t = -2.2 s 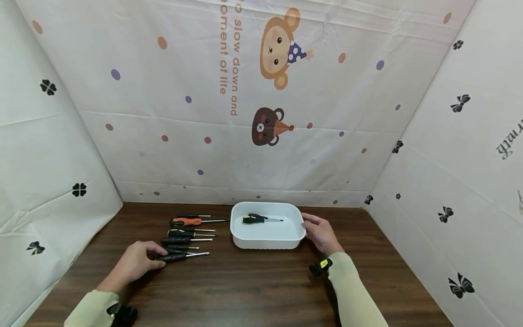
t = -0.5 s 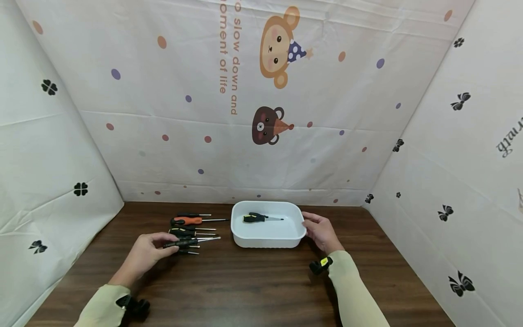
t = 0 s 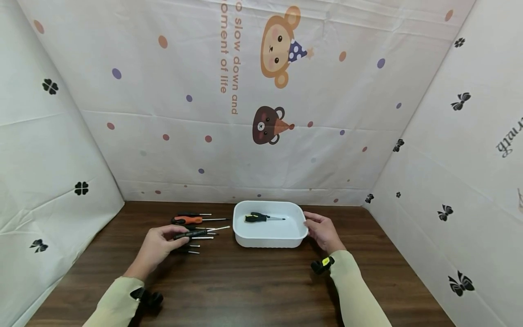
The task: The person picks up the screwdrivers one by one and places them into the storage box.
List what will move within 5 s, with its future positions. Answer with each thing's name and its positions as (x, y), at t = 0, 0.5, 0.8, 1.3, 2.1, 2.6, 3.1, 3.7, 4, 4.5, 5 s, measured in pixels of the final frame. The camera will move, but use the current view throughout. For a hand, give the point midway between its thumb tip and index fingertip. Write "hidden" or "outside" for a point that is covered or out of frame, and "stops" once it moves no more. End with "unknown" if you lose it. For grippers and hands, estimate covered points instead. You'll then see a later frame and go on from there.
large black-handled screwdriver: (203, 233) (218, 225) (227, 221) (238, 217) (252, 215) (259, 215) (261, 216) (260, 217) (260, 219) stops
left hand: (188, 237) (205, 229) (215, 224) (226, 219) (240, 216) (248, 215) (255, 217) (258, 220) (255, 223) (252, 225) (251, 227)

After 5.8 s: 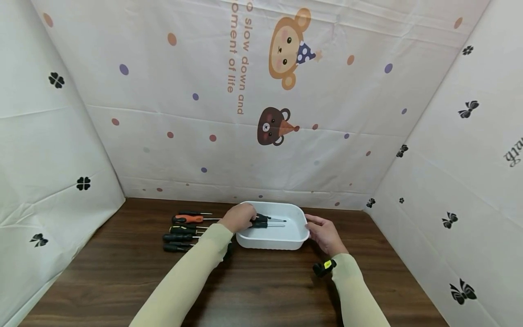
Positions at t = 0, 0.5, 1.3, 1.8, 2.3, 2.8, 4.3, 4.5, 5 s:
left hand: (253, 226) (250, 225) (233, 229) (220, 237) (202, 244) (186, 252) (172, 253) (174, 254) (176, 255)

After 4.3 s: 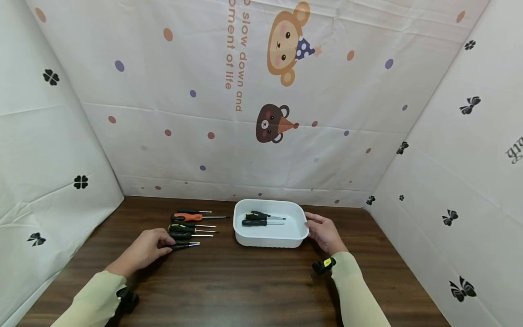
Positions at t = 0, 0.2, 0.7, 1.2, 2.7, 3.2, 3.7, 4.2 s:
small black-handled screwdriver: (181, 245) (182, 245) (184, 247) (190, 241) (232, 219) (242, 216) (250, 214) (258, 215)
left hand: (171, 252) (173, 253) (175, 254) (180, 247) (225, 221) (234, 218) (241, 216) (251, 217)

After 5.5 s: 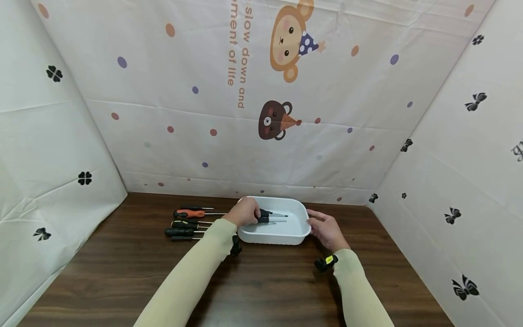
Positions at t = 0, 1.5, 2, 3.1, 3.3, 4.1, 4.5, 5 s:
left hand: (257, 222) (253, 221) (253, 222) (251, 217) (246, 219) (217, 232) (202, 237) (189, 241)

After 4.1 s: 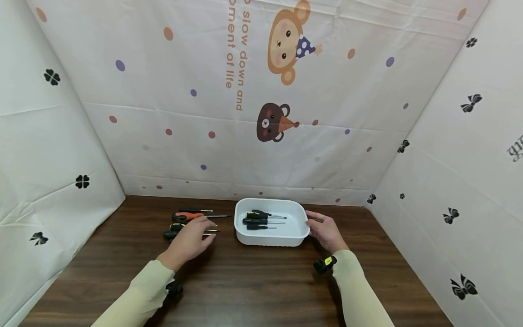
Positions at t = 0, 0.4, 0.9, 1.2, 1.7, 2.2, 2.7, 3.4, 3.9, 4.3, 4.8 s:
small black-handled screwdriver: (182, 241) (182, 241) (182, 241) (185, 241) (185, 241) (185, 240) (186, 240) (186, 240) (186, 242) (189, 241) (198, 234)
left hand: (216, 234) (201, 239) (188, 243) (184, 246) (179, 248) (181, 248) (181, 247) (179, 248) (178, 250) (184, 247) (191, 237)

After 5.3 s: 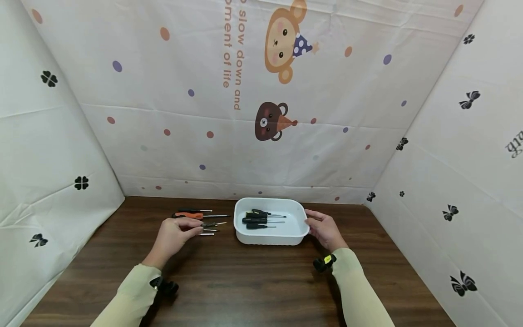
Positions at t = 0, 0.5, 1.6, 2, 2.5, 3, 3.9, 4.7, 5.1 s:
small black-handled screwdriver: (210, 225) (222, 218) (250, 219) (257, 222) (259, 227) stops
left hand: (202, 229) (216, 221) (242, 221) (252, 223) (258, 227) (254, 230) (250, 225) stops

